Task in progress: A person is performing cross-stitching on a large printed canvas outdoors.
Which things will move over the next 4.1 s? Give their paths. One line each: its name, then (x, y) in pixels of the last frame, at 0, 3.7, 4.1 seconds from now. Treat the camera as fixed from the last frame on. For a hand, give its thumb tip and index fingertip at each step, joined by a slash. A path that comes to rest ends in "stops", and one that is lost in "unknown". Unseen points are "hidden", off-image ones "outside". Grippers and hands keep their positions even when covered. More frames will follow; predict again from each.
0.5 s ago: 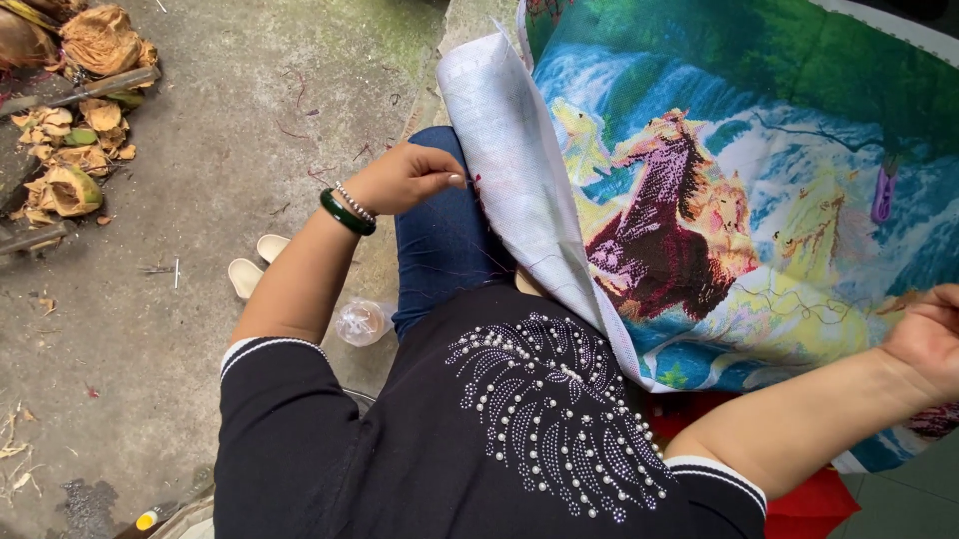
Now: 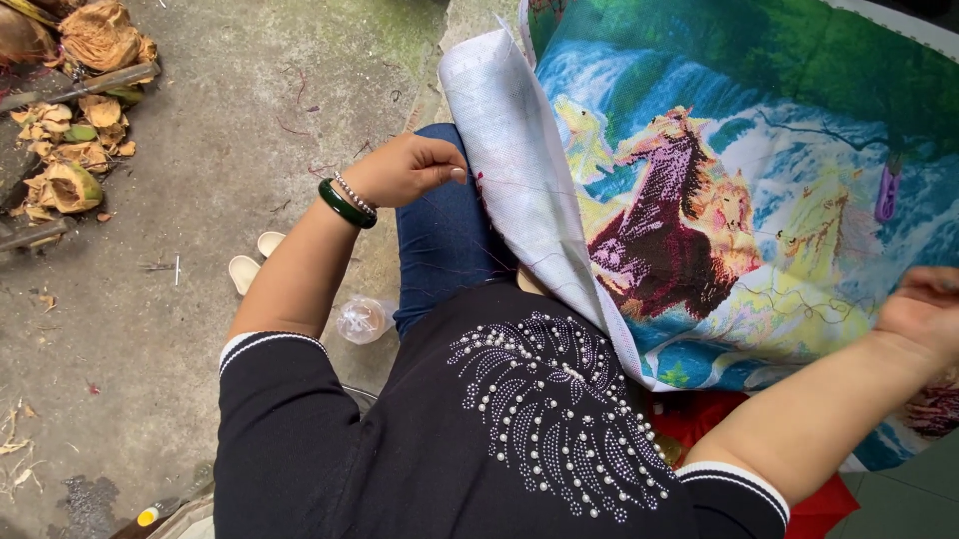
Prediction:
thin dark red thread strand: (749, 234) (750, 281) (745, 284)
left hand: (456, 170)/(464, 179) (359, 121)/(364, 137) (339, 141)/(353, 151)
right hand: outside (955, 271)/(954, 282) (941, 246)/(930, 265)

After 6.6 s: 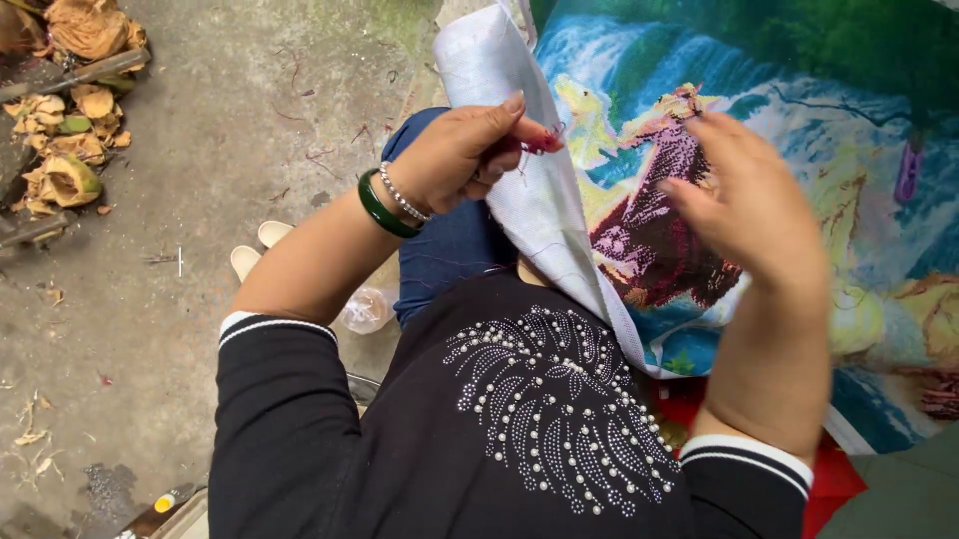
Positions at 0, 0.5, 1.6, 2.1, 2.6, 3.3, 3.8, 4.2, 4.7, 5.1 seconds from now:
dark red embroidery floss bundle: (545, 142) (616, 153) (586, 153) hidden hidden (864, 393) outside hidden hidden hidden
left hand: (511, 96)/(548, 147) (559, 165)/(572, 167) (381, 103)/(389, 120) (400, 96)/(415, 98) (607, 120)/(650, 165) (524, 135)/(553, 121) (454, 141)/(411, 98) (444, 132)/(429, 97) (446, 136)/(428, 97) (450, 144)/(425, 105)
right hand: (674, 188)/(692, 121) (649, 148)/(645, 148) (863, 199)/(856, 206) unknown

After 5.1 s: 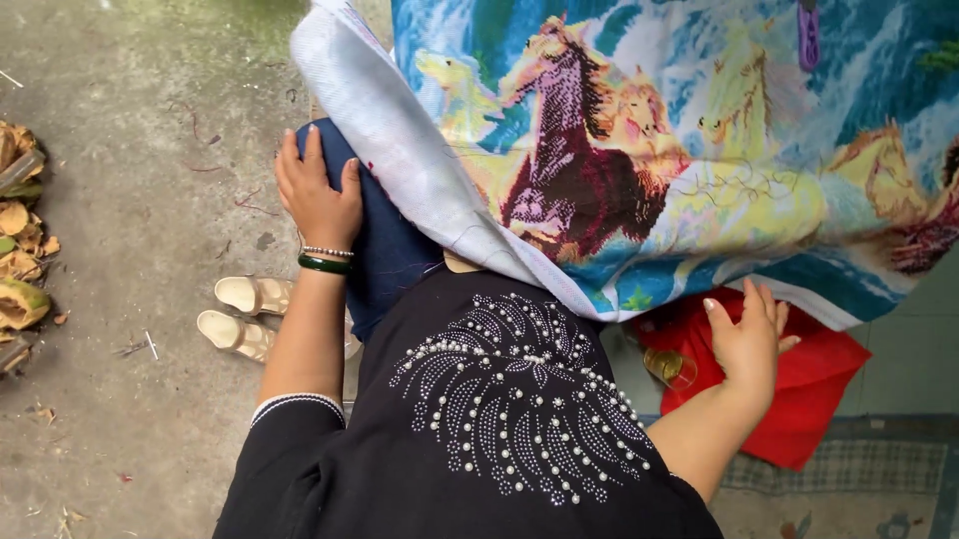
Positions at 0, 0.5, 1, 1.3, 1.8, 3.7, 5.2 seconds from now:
thin dark red thread strand: (727, 189) (727, 189) (727, 189) (550, 131) (666, 160) (708, 166) (709, 186)
left hand: (357, 160)/(315, 128) (272, 142)/(223, 136) (407, 151)/(410, 120) (527, 173)/(533, 117) (490, 131)/(500, 139) (198, 80)/(184, 5) (697, 181)/(689, 186)
right hand: (705, 301)/(747, 282) (662, 221)/(675, 193) (481, 150)/(489, 147) (539, 141)/(541, 138) (880, 176)/(864, 170) (771, 161)/(769, 154) (799, 182)/(798, 184)

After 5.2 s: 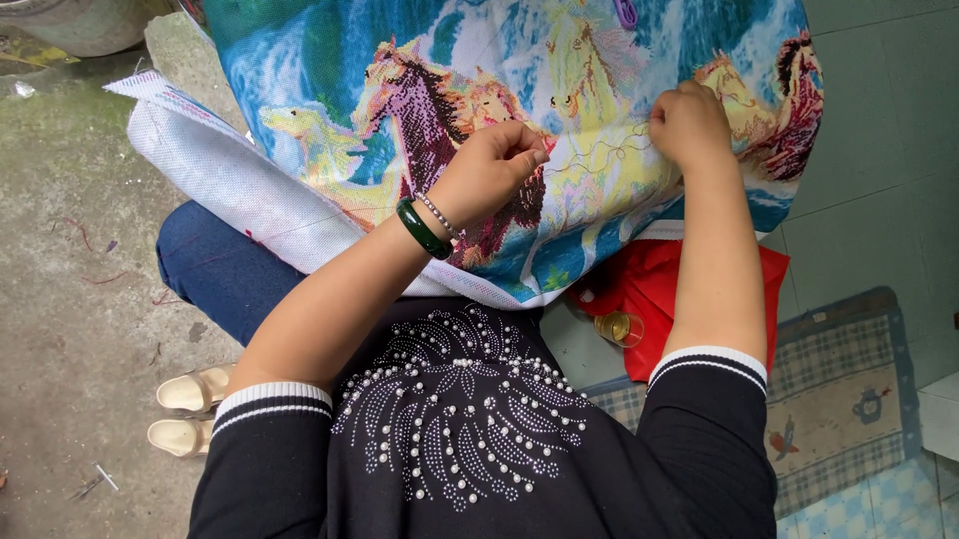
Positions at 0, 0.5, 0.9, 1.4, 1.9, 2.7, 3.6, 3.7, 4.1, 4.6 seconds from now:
thin dark red thread strand: (599, 147) (594, 138) (583, 122) (571, 135) (547, 134) (523, 125) (527, 115) (526, 116) (527, 114) (516, 129)
left hand: (541, 157)/(537, 164) (555, 119)/(559, 121) (569, 108)/(579, 111) (548, 131)/(555, 135) (536, 127)/(540, 138) (517, 110)/(524, 116) (518, 109)/(525, 112) (516, 108)/(524, 112) (523, 90)/(521, 98) (513, 87)/(514, 87)
right hand: (661, 121)/(661, 122) (653, 113)/(651, 106) (600, 116)/(601, 109) (596, 125)/(600, 123) (559, 129)/(556, 127) (516, 143)/(513, 131) (529, 120)/(533, 125) (528, 124)/(529, 126) (532, 132)/(529, 123) (520, 160)/(517, 158)

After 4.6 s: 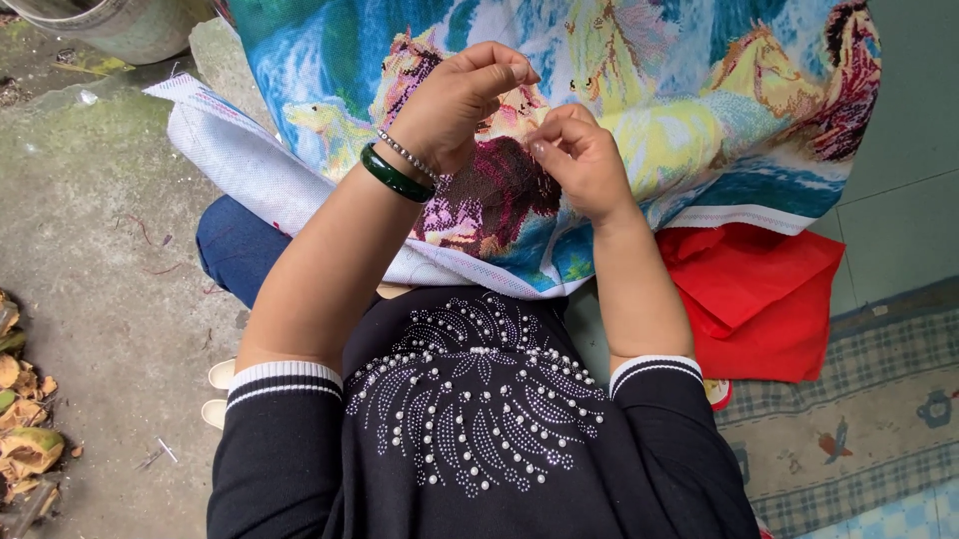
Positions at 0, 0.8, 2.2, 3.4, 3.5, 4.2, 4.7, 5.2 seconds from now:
thin dark red thread strand: (529, 117) (540, 105) (502, 122) (498, 112) (497, 107) (491, 61) (492, 56) (490, 46)
left hand: (523, 73)/(524, 73) (528, 98)/(534, 102) (496, 108)/(498, 118) (503, 92)/(502, 100) (501, 85)/(505, 92) (497, 14)/(507, 38) (497, 8)/(513, 31) (487, 14)/(499, 42)
right hand: (536, 148)/(532, 146) (517, 107)/(521, 111) (510, 129)/(506, 131) (485, 125)/(483, 117) (485, 120)/(481, 114) (487, 90)/(487, 90) (476, 94)/(474, 93) (472, 101)/(482, 36)

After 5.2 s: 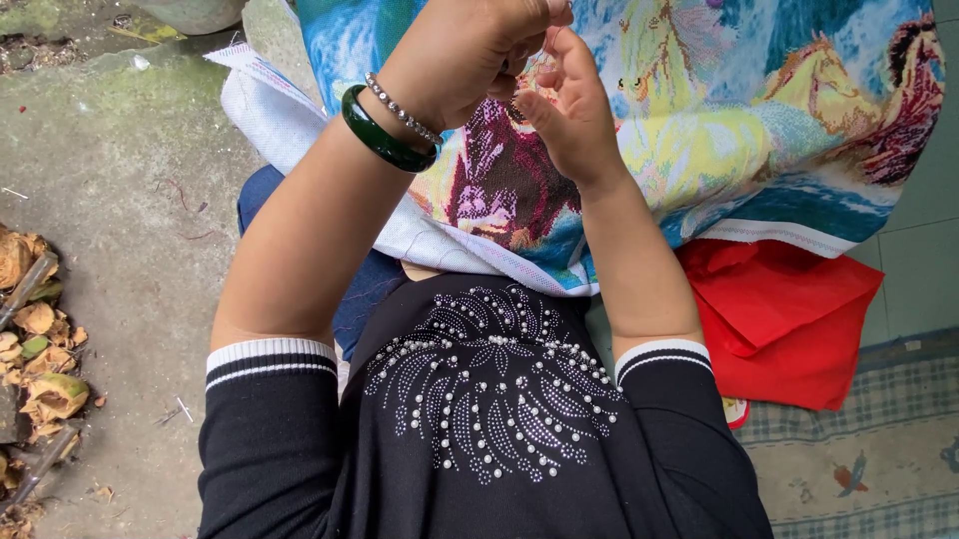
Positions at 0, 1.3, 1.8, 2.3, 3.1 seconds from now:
thin dark red thread strand: (545, 45) (461, 143) (477, 154) (320, 300) (455, 210)
left hand: (550, 12)/(557, 41) (290, 248)/(295, 262) (75, 369)/(78, 374) outside (371, 206)/(400, 214)

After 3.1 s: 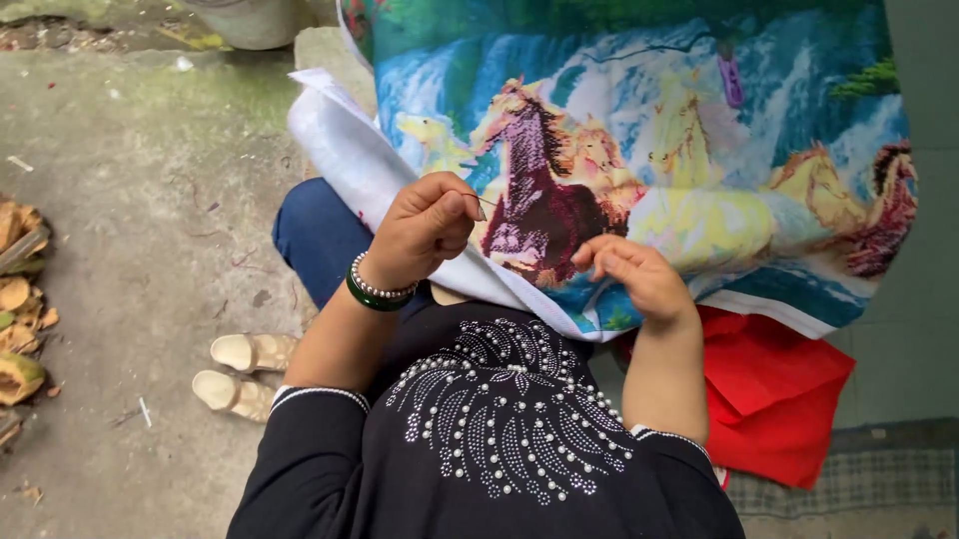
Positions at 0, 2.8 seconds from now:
thin dark red thread strand: (517, 222) (455, 277)
left hand: (457, 195)/(478, 209) (272, 178)/(250, 111)
right hand: (606, 258)/(600, 278) (652, 228)/(642, 233)

